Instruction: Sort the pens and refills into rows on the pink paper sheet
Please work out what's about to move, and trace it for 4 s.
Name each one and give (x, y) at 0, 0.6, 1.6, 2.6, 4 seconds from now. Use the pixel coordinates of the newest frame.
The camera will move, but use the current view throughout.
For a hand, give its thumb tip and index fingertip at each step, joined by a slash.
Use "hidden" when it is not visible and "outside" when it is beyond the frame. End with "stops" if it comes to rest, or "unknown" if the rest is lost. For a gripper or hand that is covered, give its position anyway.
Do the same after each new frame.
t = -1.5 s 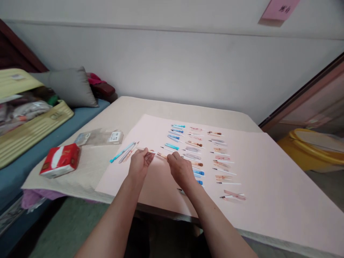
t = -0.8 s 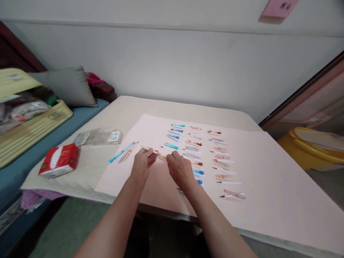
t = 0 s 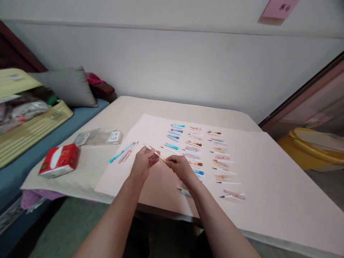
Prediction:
left hand: (156, 148)/(154, 150) (157, 148)/(155, 150) (156, 148)/(155, 149) (158, 149)/(158, 151) (162, 152)/(163, 153)

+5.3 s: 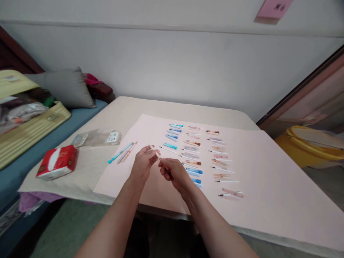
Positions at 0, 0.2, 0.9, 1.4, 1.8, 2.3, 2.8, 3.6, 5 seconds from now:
peach pen with brown end: (159, 158) (160, 158) (158, 159) (160, 159) (156, 157) (157, 156) (158, 152) (161, 167) (136, 150)
left hand: (156, 150)/(155, 147) (157, 148)/(157, 148) (157, 150)/(154, 148) (158, 150)/(155, 146) (154, 148)/(154, 152) (152, 148)/(155, 148) (159, 154)/(160, 152) (157, 165)/(157, 166) (136, 156)/(135, 159)
right hand: (163, 160)/(161, 166) (164, 159)/(162, 165) (161, 160)/(161, 168) (161, 161)/(160, 166) (162, 160)/(161, 165) (164, 161)/(162, 164) (161, 161)/(160, 164) (183, 158)/(182, 163) (177, 161)/(176, 166)

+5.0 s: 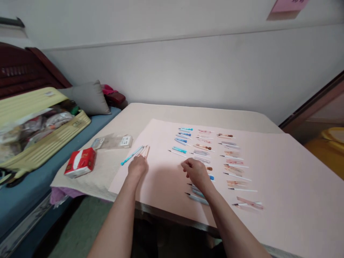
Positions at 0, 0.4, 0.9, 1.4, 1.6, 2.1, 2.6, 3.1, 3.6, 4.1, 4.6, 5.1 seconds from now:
left hand: (146, 159)/(145, 162) (145, 161)/(146, 163) (136, 153)/(135, 156) (160, 163)/(157, 161) (160, 162)/(156, 160) (157, 159)/(154, 159) (165, 161)/(161, 160) (182, 172)/(179, 168) (180, 173)/(178, 170) (133, 160)/(129, 163) (133, 166)/(129, 166) (135, 165)/(127, 166)
right hand: (185, 165)/(185, 170) (191, 158)/(190, 163) (203, 153)/(203, 154) (201, 153)/(201, 155) (201, 153)/(201, 155) (260, 151)/(258, 151) (251, 149)/(250, 149) (242, 151)/(244, 151) (244, 150)/(244, 151) (245, 151)/(246, 151) (243, 150)/(243, 150) (249, 149)/(249, 150)

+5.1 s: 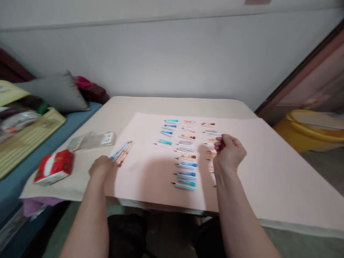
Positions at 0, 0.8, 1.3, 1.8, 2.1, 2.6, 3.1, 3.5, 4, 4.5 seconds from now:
pale blue pen front barrel: (164, 145) (164, 145) (164, 145) (164, 145) (164, 145) (162, 144) (162, 145) (163, 145) (145, 148) (140, 146)
left hand: (119, 163)/(111, 165) (149, 155)/(146, 160) (149, 158)/(151, 161) (152, 158)/(152, 161) (154, 159)/(153, 161) (154, 158)/(153, 161) (153, 157)/(152, 160) (152, 157)/(151, 160) (148, 146)/(149, 148) (139, 144)/(140, 144)
right hand: (225, 136)/(225, 136) (248, 135)/(247, 135) (218, 134)/(215, 135) (176, 149)/(173, 149) (170, 152)/(167, 148) (169, 149)/(166, 141) (173, 146)/(170, 145) (170, 147)/(167, 146) (151, 153)/(148, 155) (170, 151)/(169, 151)

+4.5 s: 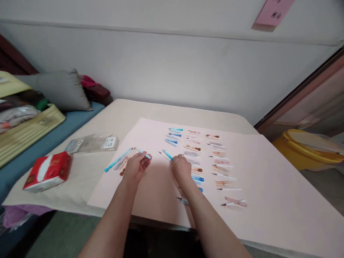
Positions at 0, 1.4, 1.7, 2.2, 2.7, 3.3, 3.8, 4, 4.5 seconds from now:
pale blue pen front barrel: (146, 155) (142, 153) (146, 153) (147, 152) (155, 154) (155, 152) (154, 156) (152, 159) (144, 155)
white pen refill with dark tip: (166, 158) (157, 164) (158, 164) (159, 163) (163, 164) (163, 164) (162, 164) (161, 165) (153, 160)
left hand: (146, 152)/(146, 153) (143, 152)/(142, 149) (146, 152)/(146, 149) (147, 152)/(147, 149) (157, 155)/(155, 150) (159, 156)/(157, 151) (156, 157)/(156, 157) (155, 158)/(153, 160) (147, 155)/(144, 156)
right hand: (176, 162)/(175, 162) (166, 172)/(165, 176) (167, 170)/(165, 175) (168, 171)/(166, 175) (168, 167)/(166, 171) (167, 166)/(166, 169) (165, 166)/(166, 167) (163, 165)/(166, 168) (173, 157)/(173, 159)

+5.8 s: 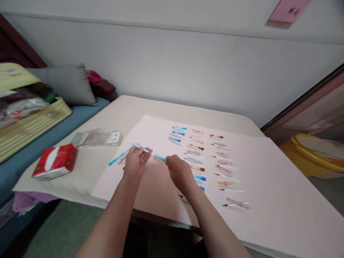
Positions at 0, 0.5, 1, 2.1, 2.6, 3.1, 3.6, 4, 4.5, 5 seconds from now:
pale blue pen front barrel: (141, 148) (147, 149) (150, 147) (151, 148) (149, 149) (149, 150) (148, 151) (150, 150) (151, 151) hidden
turquoise pen top barrel: (161, 158) (161, 157) (161, 158) (162, 166) (159, 166) (159, 166) (159, 166) (159, 167) (161, 167) hidden
left hand: (144, 147)/(142, 147) (151, 149)/(150, 150) (154, 148)/(153, 149) (152, 149)/(151, 146) (151, 149)/(151, 145) (151, 148)/(150, 146) (152, 149)/(149, 147) (152, 149)/(150, 144) (155, 150)/(154, 149) unknown
right hand: (169, 162)/(167, 164) (169, 162)/(167, 165) (168, 163)/(166, 168) (164, 167)/(162, 169) (161, 166)/(160, 170) (161, 167)/(160, 170) (160, 169)/(160, 172) (160, 168)/(160, 171) (161, 167)/(160, 170) (166, 164)/(164, 168)

